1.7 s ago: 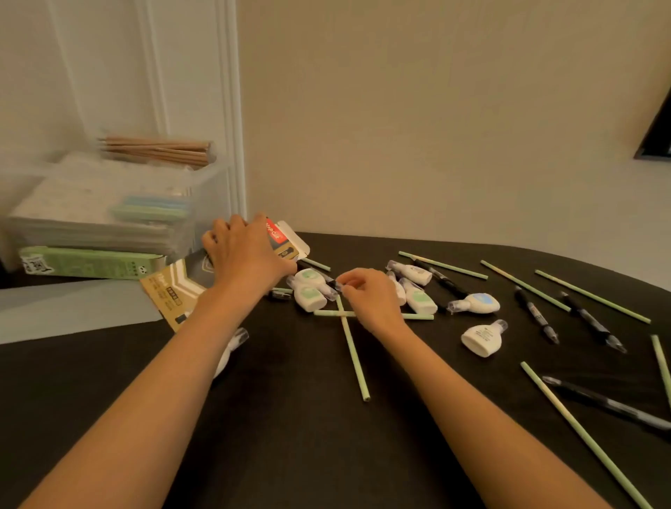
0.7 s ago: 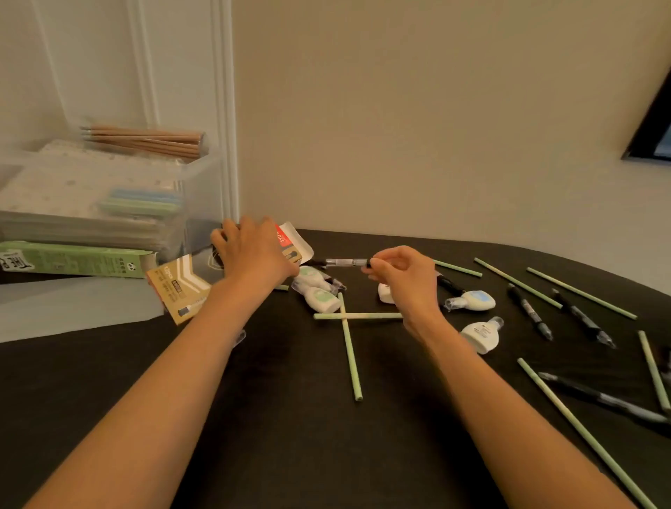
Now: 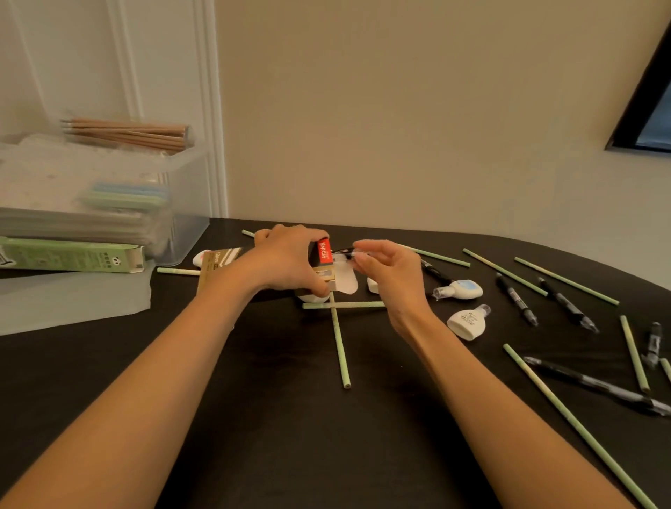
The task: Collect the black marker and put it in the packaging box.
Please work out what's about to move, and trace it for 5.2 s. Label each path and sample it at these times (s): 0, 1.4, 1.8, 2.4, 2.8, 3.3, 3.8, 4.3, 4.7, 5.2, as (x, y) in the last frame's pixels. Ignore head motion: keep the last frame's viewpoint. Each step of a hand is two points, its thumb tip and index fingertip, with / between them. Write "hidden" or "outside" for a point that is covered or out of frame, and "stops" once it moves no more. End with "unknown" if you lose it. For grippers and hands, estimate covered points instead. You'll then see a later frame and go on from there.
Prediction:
black and gold marker box: (267, 271) (223, 266) (240, 262) (278, 268) (289, 275) (283, 272) (285, 272) (268, 271) (281, 271) (303, 278)
black marker pen: hidden (330, 250) (341, 250) (344, 263) hidden hidden hidden hidden hidden hidden
black marker pen: hidden hidden hidden hidden hidden hidden (427, 274) (386, 241) (361, 248) hidden
left hand: (336, 286)/(331, 230) (289, 266)/(272, 217) (306, 273)/(299, 216) (341, 293)/(343, 235) (352, 300)/(355, 247) (348, 291)/(347, 228) (349, 290)/(347, 228) (338, 280)/(325, 222) (350, 285)/(340, 225) (370, 299)/(368, 253)
right hand: (357, 254)/(353, 239) (354, 250)/(351, 250) (380, 244)/(373, 242) (348, 262)/(339, 257) (337, 266)/(329, 268) (394, 252)/(377, 245) (416, 285)/(424, 281) (423, 249)/(420, 243) (383, 246)/(369, 235) (350, 254)/(349, 256)

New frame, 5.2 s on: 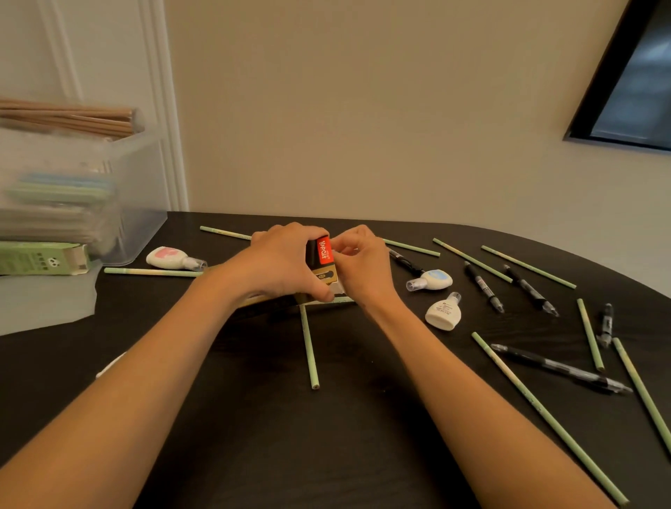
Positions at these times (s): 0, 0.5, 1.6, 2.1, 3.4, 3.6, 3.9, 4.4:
black and gold marker box: (267, 275) (267, 275) (257, 295) (248, 305) (283, 324) (277, 319) (285, 326) (287, 329)
black marker pen: (484, 288) (484, 288) (376, 270) (344, 264) (358, 280) stops
left hand: (339, 295)/(337, 246) (341, 287)/(329, 225) (337, 309)/(320, 238) (333, 324)/(323, 247) (367, 332)/(361, 280) (356, 323)/(347, 260) (363, 335)/(361, 285) (378, 332)/(372, 277)
right hand: (319, 248)/(317, 249) (378, 237)/(364, 227) (397, 276)/(401, 272) (347, 259)/(346, 250) (335, 283)/(326, 273) (357, 272)/(360, 269) (345, 279)/(341, 277) (359, 278)/(352, 265)

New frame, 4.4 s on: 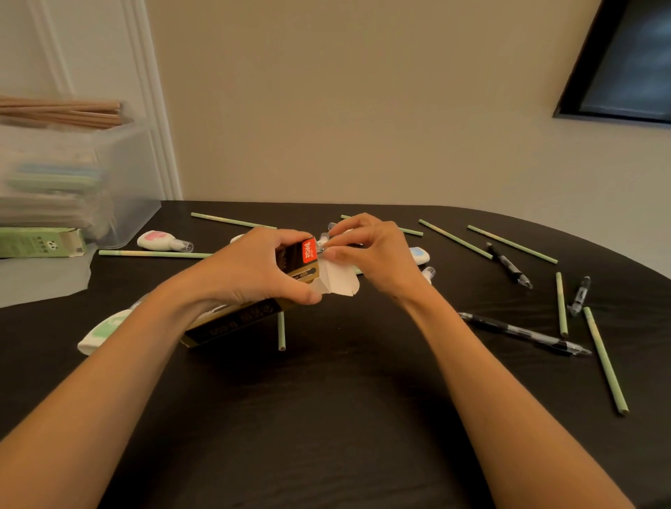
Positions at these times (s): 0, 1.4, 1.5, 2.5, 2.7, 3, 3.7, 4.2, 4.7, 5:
black and gold marker box: (250, 294) (306, 280) (324, 273) (196, 272) (167, 263) (185, 248) (231, 266) (274, 277) (368, 258) (415, 242)
black marker pen: (524, 334) (524, 334) (524, 334) (337, 222) (306, 240) (261, 270) hidden hidden hidden hidden
left hand: (333, 295)/(332, 247) (380, 296)/(372, 227) (399, 296)/(388, 219) (283, 293)/(290, 215) (245, 268)/(262, 206) (257, 285)/(272, 207) (306, 286)/(307, 230) (355, 291)/(347, 248) (436, 275)/(421, 231) (488, 263)/(471, 213)
right hand: (324, 250)/(318, 239) (436, 267)/(419, 257) (468, 296)/(455, 291) (338, 238)/(324, 227) (311, 241)/(300, 240) (276, 265)/(282, 269) (316, 265)/(307, 247) (347, 265)/(346, 279) (436, 251)/(420, 245) (564, 271)/(578, 274)

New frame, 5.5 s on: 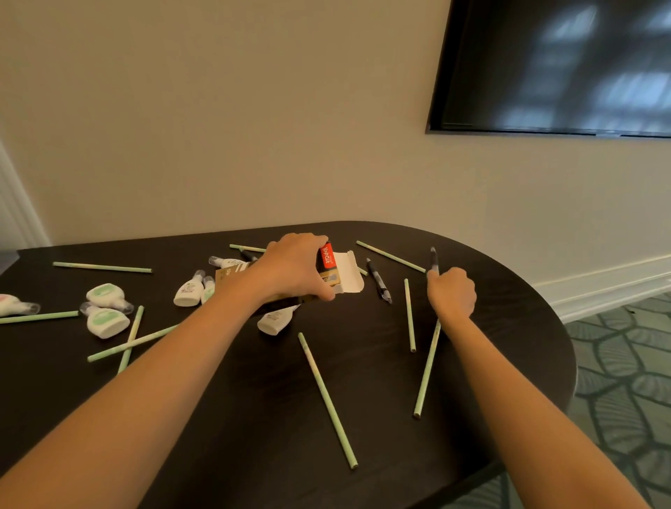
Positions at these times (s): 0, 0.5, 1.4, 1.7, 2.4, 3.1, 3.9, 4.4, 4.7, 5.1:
black and gold marker box: (278, 278) (186, 283) (32, 351) (31, 348) (204, 285) (213, 285) (85, 346) (60, 345) (76, 313) (111, 287)
black marker pen: (434, 264) (297, 260) (93, 296) (72, 287) hidden hidden hidden hidden hidden hidden
black marker pen: (379, 281) (379, 281) (379, 281) (379, 281) (373, 273) (342, 230) (171, 288) hidden hidden hidden
green pencil: (428, 368) (420, 357) stops
left hand: (337, 293)/(330, 234) (260, 288)/(248, 232) (125, 345)/(110, 256) (123, 337)/(105, 247) (274, 287)/(255, 233) (282, 281)/(258, 232) (174, 344)/(164, 269) (143, 333)/(128, 253) (153, 300)/(130, 248) (176, 273)/(153, 230)
right hand: (435, 268)/(438, 282) (320, 254)/(314, 266) (135, 281)/(124, 283) (103, 286)/(101, 283) (353, 271)/(367, 267) (362, 242)/(348, 243) (175, 285)/(167, 286) (121, 288)/(112, 287) (236, 245)/(224, 240) (268, 269)/(283, 265)

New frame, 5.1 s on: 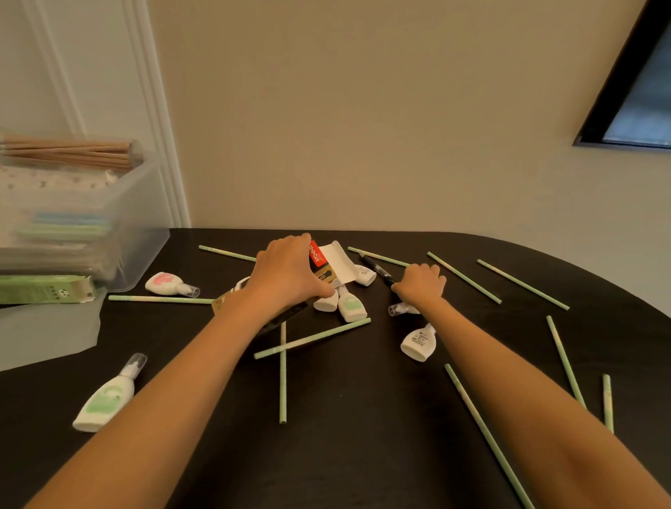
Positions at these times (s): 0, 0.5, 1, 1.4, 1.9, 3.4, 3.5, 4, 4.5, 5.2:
black and gold marker box: (275, 289) (274, 282) (255, 299) (259, 311) (252, 329) (229, 341) (228, 340) (227, 337) (235, 328) (177, 141)
black marker pen: (382, 272) (378, 215) (332, 223) (293, 228) hidden hidden hidden hidden hidden hidden
left hand: (336, 284)/(311, 235) (327, 284)/(314, 238) (295, 305)/(293, 235) (305, 299)/(302, 230) (296, 300)/(290, 257) (243, 292)/(218, 276) (241, 288)/(216, 273) (232, 289)/(206, 256) (223, 279)/(207, 237) (123, 144)/(127, 157)
right hand: (394, 281)/(407, 278) (410, 217)/(401, 218) (376, 191)/(365, 197) (281, 224)/(280, 227) (259, 243)/(264, 240) (258, 262)/(239, 246) (261, 265)/(237, 247) (246, 261)/(237, 247) (247, 268)/(246, 247) (228, 137)/(245, 124)

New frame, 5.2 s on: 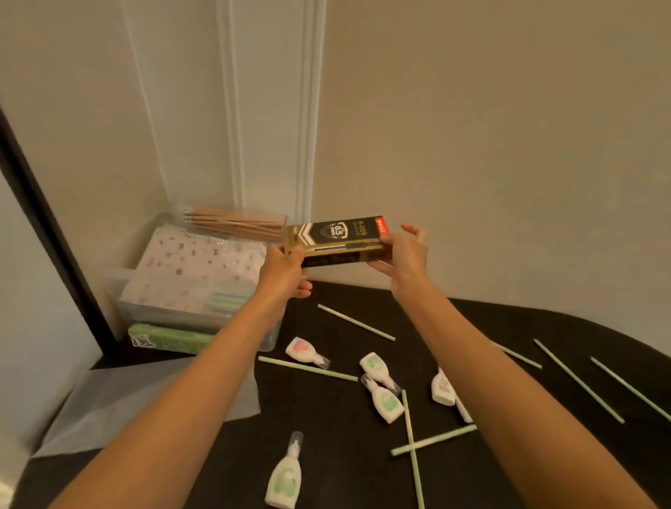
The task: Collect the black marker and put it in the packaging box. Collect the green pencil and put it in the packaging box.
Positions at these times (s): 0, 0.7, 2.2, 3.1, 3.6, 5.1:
black and gold marker box: (338, 240) (205, 228) (168, 275) stops
green pencil box: (178, 340) (178, 340) (178, 340) (232, 342) (332, 331) (385, 432)
green pencil: (308, 368) (308, 368) (308, 368) (314, 367) (403, 397) (430, 465)
left hand: (298, 244)/(293, 247) (162, 195)/(145, 210) (264, 292)/(266, 294) (256, 360)/(276, 338) (344, 341)/(344, 336) (417, 433)/(417, 376)
right hand: (382, 241)/(395, 225) (229, 231)/(236, 216) (326, 288)/(317, 284) (312, 368)/(319, 355) (381, 353)/(373, 329) (387, 435)/(375, 416)

